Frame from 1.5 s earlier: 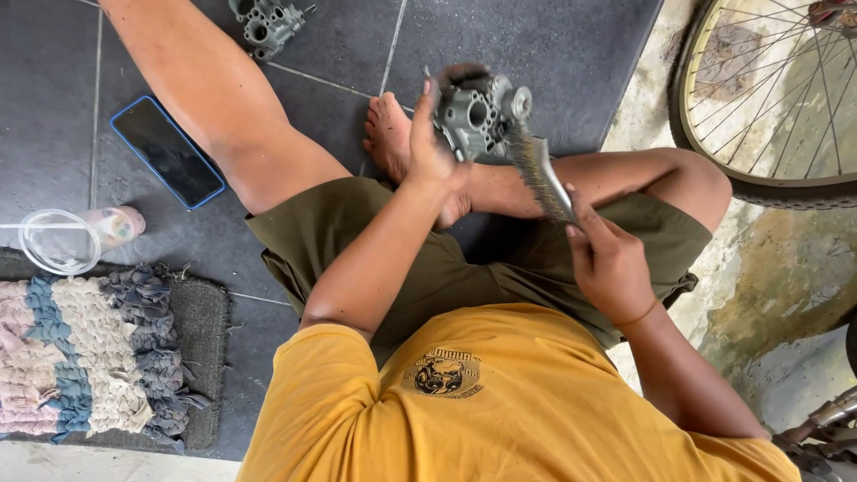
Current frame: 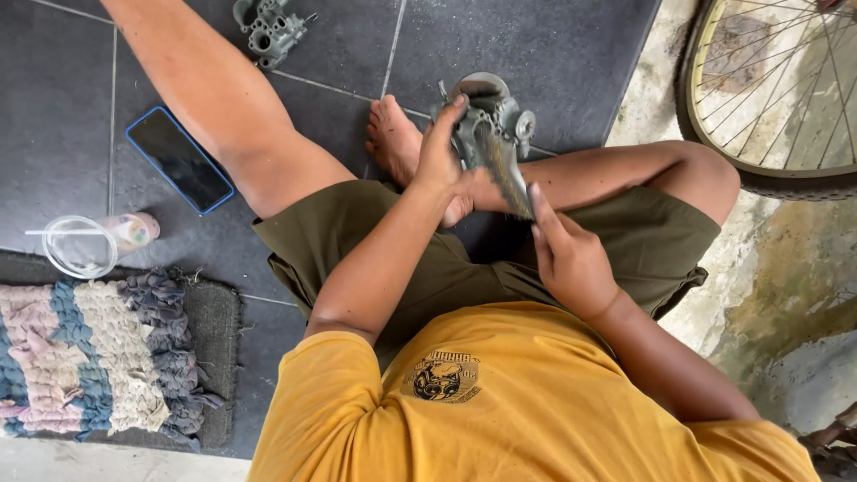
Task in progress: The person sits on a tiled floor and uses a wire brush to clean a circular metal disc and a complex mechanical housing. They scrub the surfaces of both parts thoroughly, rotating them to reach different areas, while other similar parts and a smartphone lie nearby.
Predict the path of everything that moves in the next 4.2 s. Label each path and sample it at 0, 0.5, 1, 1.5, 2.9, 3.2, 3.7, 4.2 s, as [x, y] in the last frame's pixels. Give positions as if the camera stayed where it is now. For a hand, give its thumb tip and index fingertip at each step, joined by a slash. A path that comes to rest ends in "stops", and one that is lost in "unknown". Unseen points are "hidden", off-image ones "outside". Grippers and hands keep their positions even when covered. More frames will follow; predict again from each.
gray metal carburetor housing: [490, 131] [484, 128] [478, 128] [489, 134] [505, 130] [460, 101] stops
wire brush: [506, 174] [514, 172] [522, 185] [529, 185] [598, 139] [664, 80] [669, 80] [629, 95]
red plastic handle grip: hidden hidden hidden hidden [566, 241] [554, 101] hidden hidden
left hand: [470, 89]/[470, 103] [439, 86]/[487, 84] [437, 88]/[485, 79] [456, 112]/[501, 92] [486, 116]/[515, 79] [423, 81]/[413, 65] [418, 75]/[412, 64] [419, 77]/[439, 75]
right hand: [538, 227]/[529, 188] [542, 230]/[545, 186] [542, 234]/[552, 191] [546, 233]/[555, 196] [606, 157]/[592, 151] [663, 84]/[673, 106] [686, 77]/[684, 80] [637, 113]/[637, 121]

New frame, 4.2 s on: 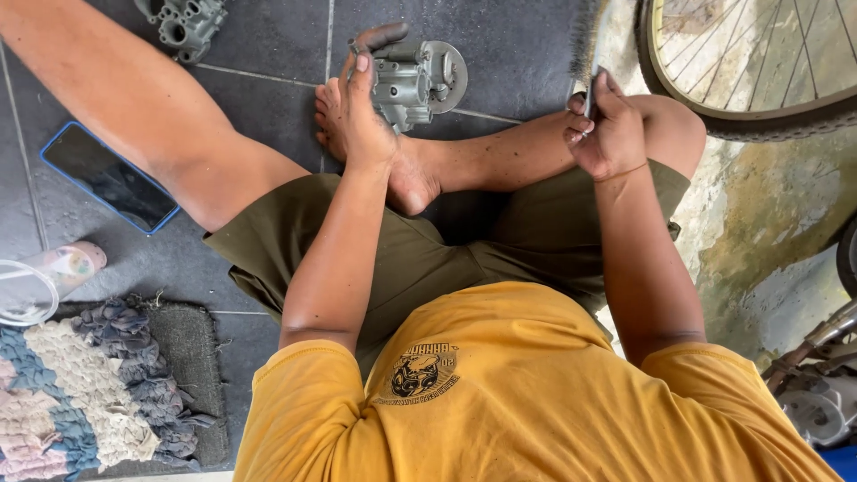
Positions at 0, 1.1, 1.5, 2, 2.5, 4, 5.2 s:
gray metal carburetor housing: [408, 86] [430, 124] [427, 132] [448, 153] [455, 148] [409, 109] [371, 112]
wire brush: [588, 56] [509, 135] [501, 147] [516, 157] [521, 152] [475, 150] [438, 150]
left hand: [360, 61]/[383, 54] [412, 143]/[439, 52] [449, 175]/[394, 43] [475, 189]/[432, 79] [482, 174]/[439, 73] [328, 95]/[390, 57] [269, 103]/[320, 51]
right hand: [598, 75]/[598, 83] [539, 171]/[540, 138] [566, 178]/[542, 153] [615, 179]/[559, 157] [618, 165]/[568, 145] [517, 193]/[502, 152] [507, 197]/[465, 163]

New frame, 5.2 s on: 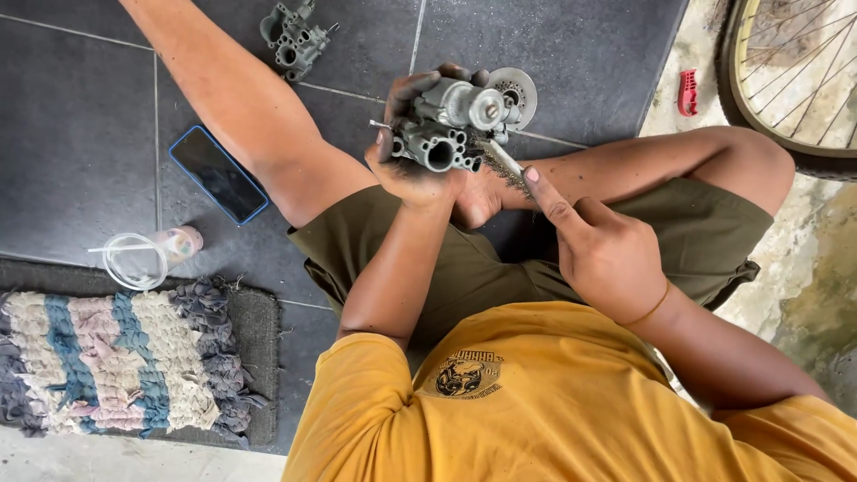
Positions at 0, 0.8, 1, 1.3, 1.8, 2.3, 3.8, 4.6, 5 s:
gray metal carburetor housing: [449, 127] [463, 104] [456, 114] [438, 98] [434, 107] [448, 116] [441, 128] [458, 133] [444, 131]
wire brush: [506, 165] [527, 149] [512, 150] [563, 150] [567, 167] [497, 153] [545, 184] [501, 165] [505, 169]
left hand: [363, 115]/[411, 73] [404, 105]/[444, 66] [412, 109]/[448, 75] [386, 99]/[420, 58] [373, 109]/[402, 63] [394, 113]/[429, 70] [395, 112]/[428, 84] [404, 130]/[438, 106] [395, 113]/[430, 86]
right hand: [570, 214]/[531, 178] [590, 207]/[556, 160] [571, 192]/[529, 154] [608, 186]/[588, 150] [607, 202]/[590, 167] [561, 201]/[521, 164] [619, 238]/[576, 188] [563, 228]/[528, 181] [592, 221]/[545, 178]

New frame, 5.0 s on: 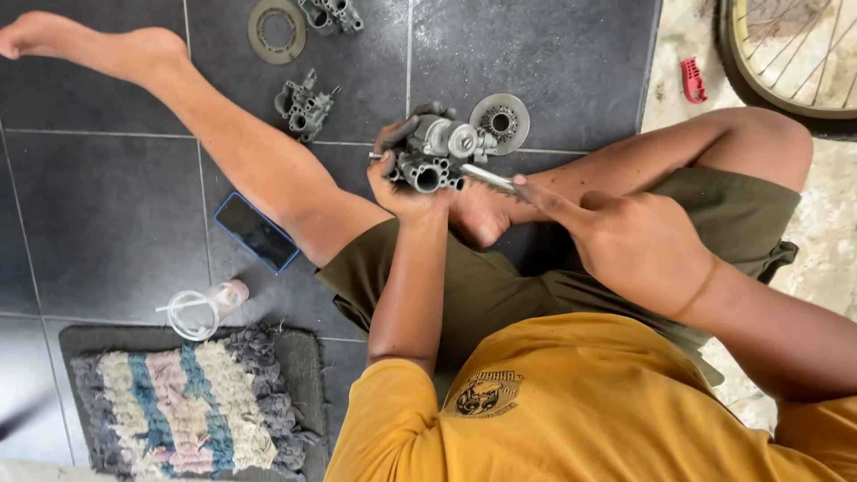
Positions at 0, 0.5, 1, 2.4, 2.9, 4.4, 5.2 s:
gray metal carburetor housing: [435, 155] [412, 151] [433, 141] [455, 153] [443, 155] [478, 152] [489, 153]
wire brush: [491, 181] [544, 174] [555, 150] [564, 166] [544, 167] [593, 159] [607, 150]
left hand: [388, 147]/[416, 119] [364, 134]/[390, 103] [377, 137]/[406, 111] [406, 144]/[430, 127] [397, 146]/[421, 125] [439, 126]/[446, 122] [443, 125]/[441, 140]
right hand: [584, 216]/[530, 183] [613, 218]/[568, 174] [642, 191]/[588, 154] [617, 208]/[594, 166] [616, 197]/[578, 164] [640, 184]/[621, 153] [671, 177]/[648, 156]

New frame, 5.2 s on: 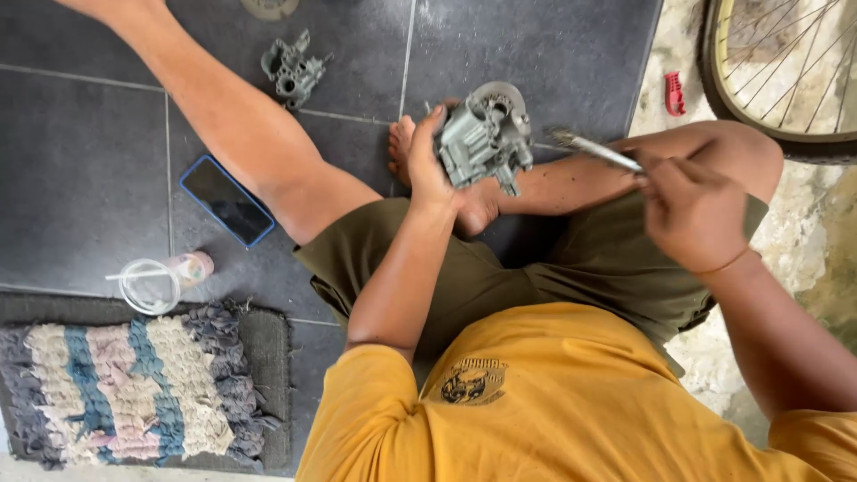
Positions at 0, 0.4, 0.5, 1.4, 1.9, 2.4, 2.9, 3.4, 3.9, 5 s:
gray metal carburetor housing: [481, 143] [485, 153] [487, 149] [479, 149] [472, 137] [474, 140] [458, 134] [466, 134] [471, 128] [492, 129]
wire brush: [595, 150] [559, 163] [573, 155] [574, 150] [549, 171] [537, 172] [523, 159] [552, 159] [603, 141] [575, 143]
left hand: [437, 110]/[432, 125] [463, 114]/[467, 112] [461, 111]/[461, 106] [433, 113]/[457, 109] [414, 111]/[434, 114] [424, 123]/[409, 110] [404, 119]/[429, 111] [426, 108]/[458, 102] [435, 110]/[461, 96] [440, 117]/[481, 110]
right hand: [652, 181]/[632, 158] [651, 151]/[611, 157] [679, 153]/[632, 154] [607, 181]/[603, 165] [578, 193]/[575, 178] [563, 203]/[561, 180] [542, 182]/[542, 157] [593, 148]/[591, 141] [675, 125]/[652, 116] [624, 157]/[600, 124]

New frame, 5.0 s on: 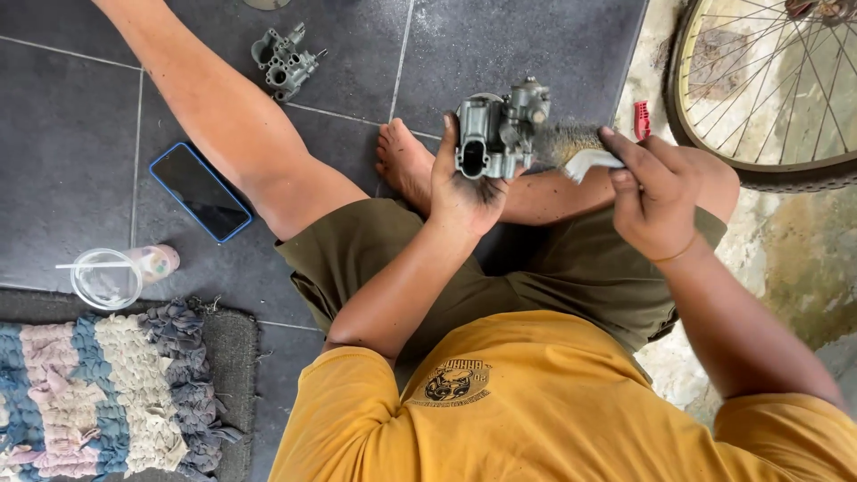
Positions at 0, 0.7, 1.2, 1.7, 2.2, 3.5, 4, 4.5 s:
gray metal carburetor housing: [498, 133] [537, 172] [497, 155] [512, 169] [520, 178] [486, 140] [494, 135] [477, 133]
wire brush: [580, 151] [601, 130] [611, 168] [603, 181] [618, 206] [564, 168] [562, 129] [564, 132]
left hand: [448, 116]/[488, 113] [497, 195]/[534, 99] [456, 134]/[497, 107] [472, 162]/[523, 111] [481, 170]/[531, 113] [445, 154]/[458, 89] [471, 110]/[482, 93] [439, 111]/[461, 96]
right hand: [625, 168]/[604, 136] [631, 177]/[609, 170] [652, 205]/[642, 178] [699, 187]/[657, 182] [697, 218]/[672, 201] [608, 213]/[604, 183] [582, 185]/[584, 155] [581, 189]/[583, 160]

